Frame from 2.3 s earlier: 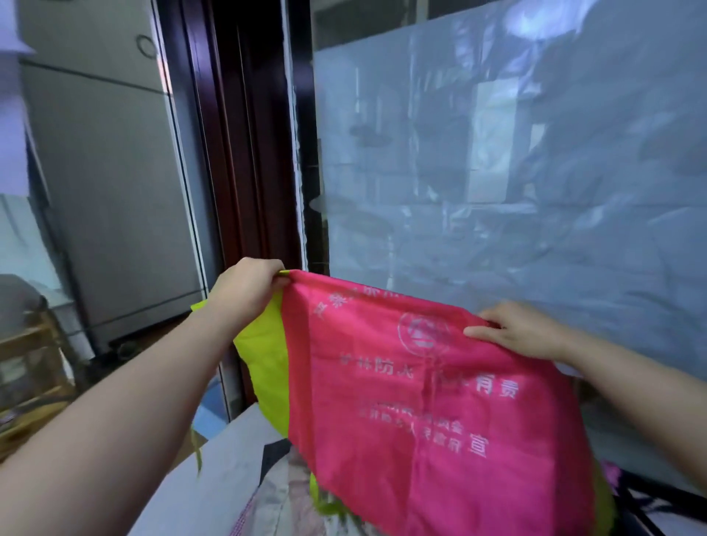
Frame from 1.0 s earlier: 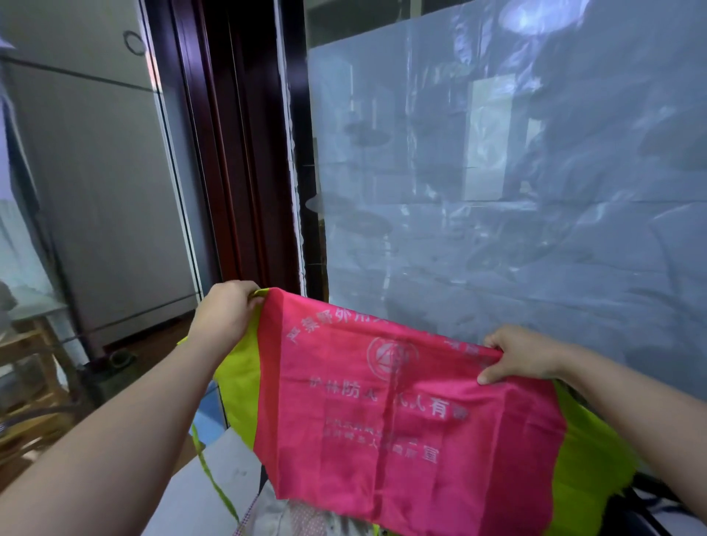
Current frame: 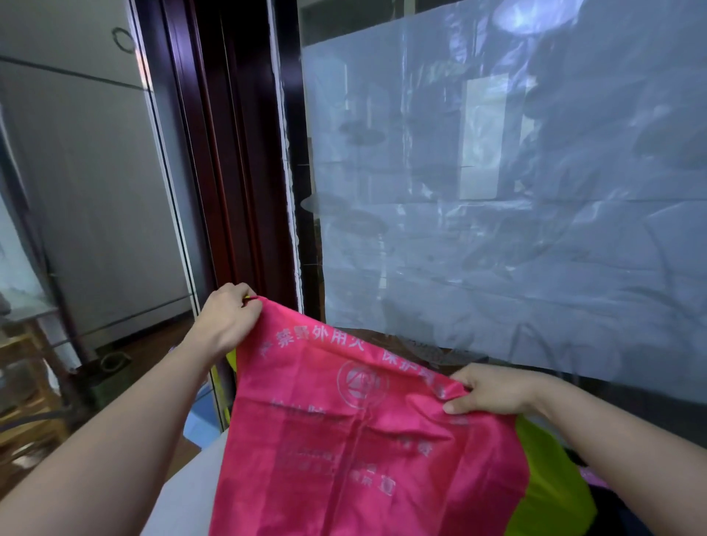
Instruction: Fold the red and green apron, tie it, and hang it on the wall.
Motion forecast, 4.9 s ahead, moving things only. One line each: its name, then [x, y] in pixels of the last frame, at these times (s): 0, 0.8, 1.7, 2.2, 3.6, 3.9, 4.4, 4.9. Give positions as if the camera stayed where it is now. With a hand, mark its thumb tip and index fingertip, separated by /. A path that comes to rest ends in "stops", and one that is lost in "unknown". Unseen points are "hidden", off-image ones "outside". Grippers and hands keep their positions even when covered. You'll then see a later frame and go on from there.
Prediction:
red and green apron: [370, 437] [377, 420] [377, 408] [364, 373] outside outside outside outside
left hand: [252, 297]/[257, 305] [245, 294]/[250, 299] [219, 322]/[233, 317] [221, 379]/[231, 367] outside outside [345, 472]/[336, 456] [345, 429]/[352, 424]
right hand: [442, 415]/[439, 411] [444, 368]/[447, 385] [479, 325]/[482, 324] [487, 366]/[477, 353] outside outside [423, 458]/[422, 454] [406, 434]/[400, 429]

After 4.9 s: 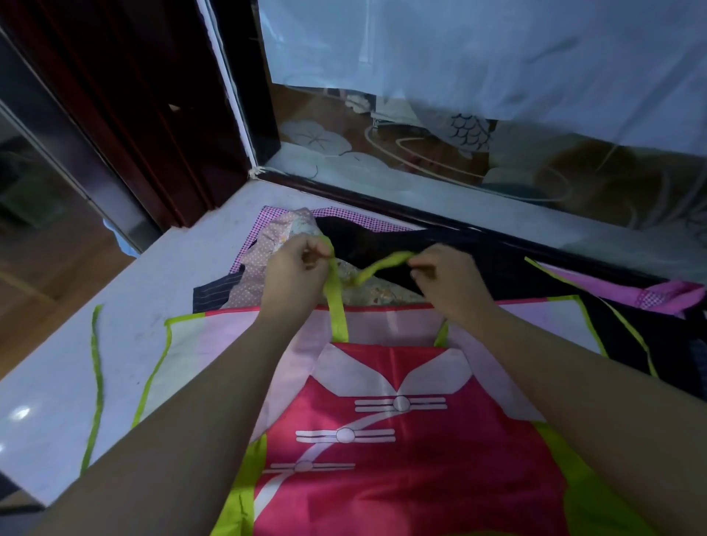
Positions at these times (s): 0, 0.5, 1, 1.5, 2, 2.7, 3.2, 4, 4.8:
red and green apron: [398, 442] [406, 480] [416, 493] [422, 506] outside outside outside [453, 515] [448, 498]
left hand: [315, 261]/[327, 254] [313, 370]/[328, 354] outside outside outside outside outside outside outside
right hand: [415, 262]/[405, 255] [456, 350]/[445, 333] outside outside outside outside outside outside/[591, 535] [600, 535]/outside

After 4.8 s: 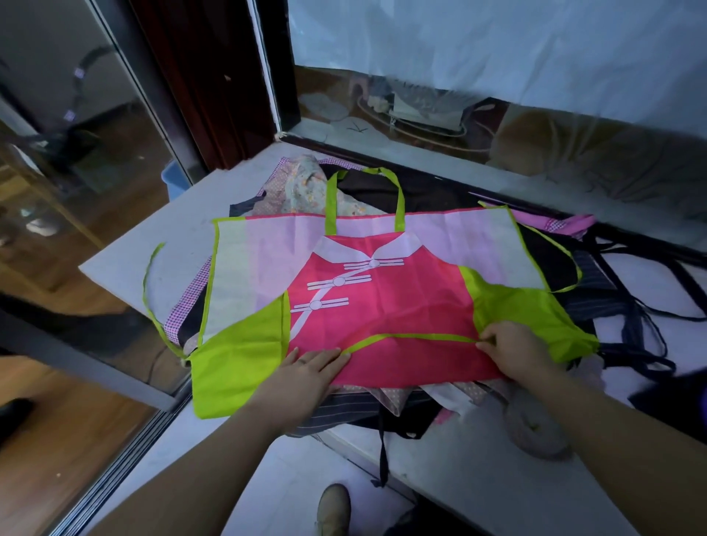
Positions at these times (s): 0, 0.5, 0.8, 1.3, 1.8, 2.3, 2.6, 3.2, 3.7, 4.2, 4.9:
red and green apron: [378, 307] [379, 308] [381, 307] [389, 307] [388, 320] [397, 299] [399, 316] [411, 343] [403, 314] [403, 318] [380, 316]
left hand: [344, 372]/[340, 363] [339, 386]/[351, 351] [346, 372]/[351, 346] [338, 386]/[356, 362] [332, 402]/[338, 402] [287, 387]/[319, 335] [281, 404]/[325, 367] [264, 330]/[260, 335] [290, 263]/[293, 260] [336, 271]/[324, 269] [333, 279]/[333, 270]
right hand: [475, 344]/[476, 347] [491, 342]/[489, 332] [502, 337]/[506, 340] [534, 306]/[533, 309] [466, 412]/[455, 343] [503, 338]/[492, 332] [506, 366]/[482, 345] [528, 325]/[521, 330] [483, 257]/[482, 263] [471, 269]/[469, 254] [451, 266]/[452, 261]

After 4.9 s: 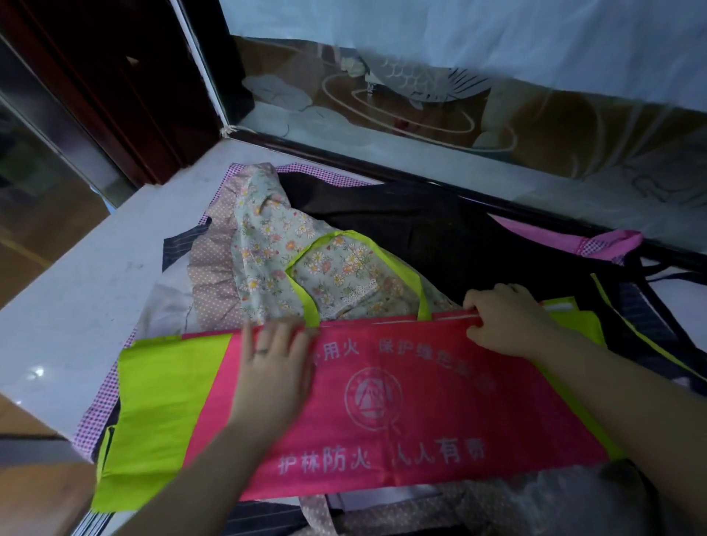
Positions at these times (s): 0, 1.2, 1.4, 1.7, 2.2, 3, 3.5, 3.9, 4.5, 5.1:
red and green apron: [373, 403] [370, 400] [373, 397] [371, 405] [392, 449] [408, 429] [406, 426] [408, 431] [394, 424] [379, 412]
left hand: [305, 357]/[305, 339] [289, 511]/[316, 450] [267, 508]/[296, 436] [286, 469]/[309, 420] [251, 467]/[229, 464] [375, 457]/[374, 420] [377, 449]/[368, 402] [376, 448]/[366, 402] [307, 473]/[320, 433] [191, 422]/[174, 447]
right hand: [464, 322]/[463, 311] [431, 485]/[394, 436] [426, 473]/[403, 425] [430, 460]/[408, 417] [468, 436]/[466, 441] [436, 393]/[450, 404] [520, 363]/[544, 382] [477, 388]/[480, 378] [429, 443]/[415, 425] [437, 389]/[464, 408]

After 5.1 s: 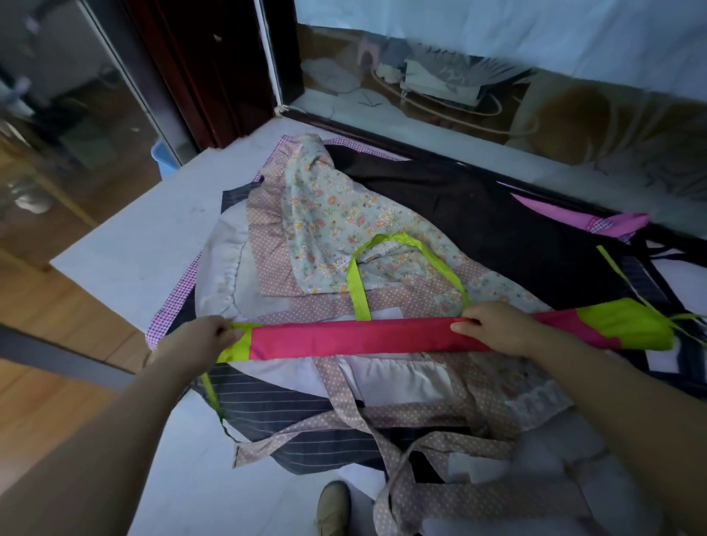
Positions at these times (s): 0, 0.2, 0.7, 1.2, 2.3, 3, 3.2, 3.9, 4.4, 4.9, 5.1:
red and green apron: [398, 335] [399, 335] [419, 333] [421, 334] [414, 333] [405, 194] [432, 189] outside hidden hidden outside
left hand: [241, 328]/[226, 344] [232, 322]/[237, 303] [412, 370]/[410, 325] [405, 362]/[401, 323] [411, 348]/[405, 309] [394, 191]/[417, 196] [382, 23]/[413, 50] unknown
right hand: [449, 323]/[471, 338] [446, 321]/[472, 336] [463, 323]/[488, 331] [527, 305]/[564, 325] [437, 348]/[417, 320] [431, 216]/[411, 168] [437, 90]/outside outside unknown

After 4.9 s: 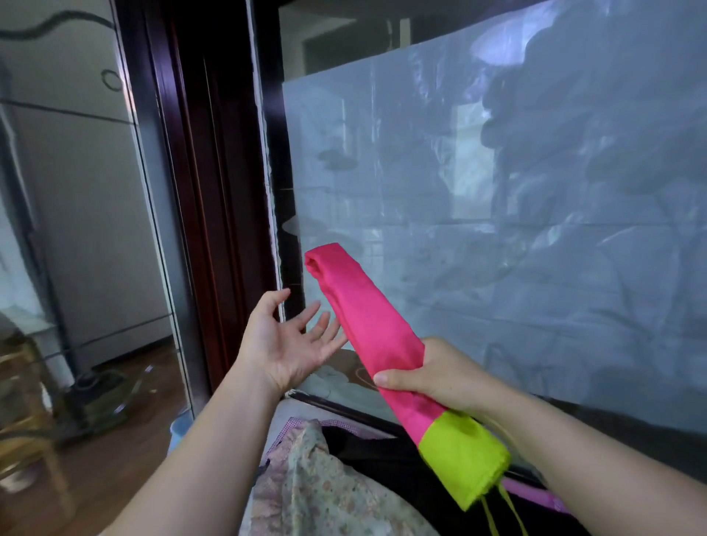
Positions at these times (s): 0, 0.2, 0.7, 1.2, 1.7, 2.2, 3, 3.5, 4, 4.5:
red and green apron: [389, 351] [387, 353] [392, 355] [366, 378] [385, 387] [394, 370] [390, 362] [399, 369] [416, 351] [417, 342]
left hand: [300, 285]/[332, 298] [371, 304]/[392, 320] [375, 303]/[392, 311] [343, 319]/[357, 324] [389, 335]/[400, 327] [364, 295]/[377, 301] [419, 331]/[389, 335] [383, 388]/[382, 366] [395, 386]/[404, 353] [433, 361]/[432, 356]
right hand: [369, 380]/[377, 375] [368, 387]/[381, 374] [378, 394]/[399, 329] [383, 427]/[381, 420] [405, 356]/[365, 339] [417, 372]/[402, 373] [412, 347]/[444, 336] [415, 384]/[449, 349] [416, 318]/[420, 302] [410, 296]/[415, 279]

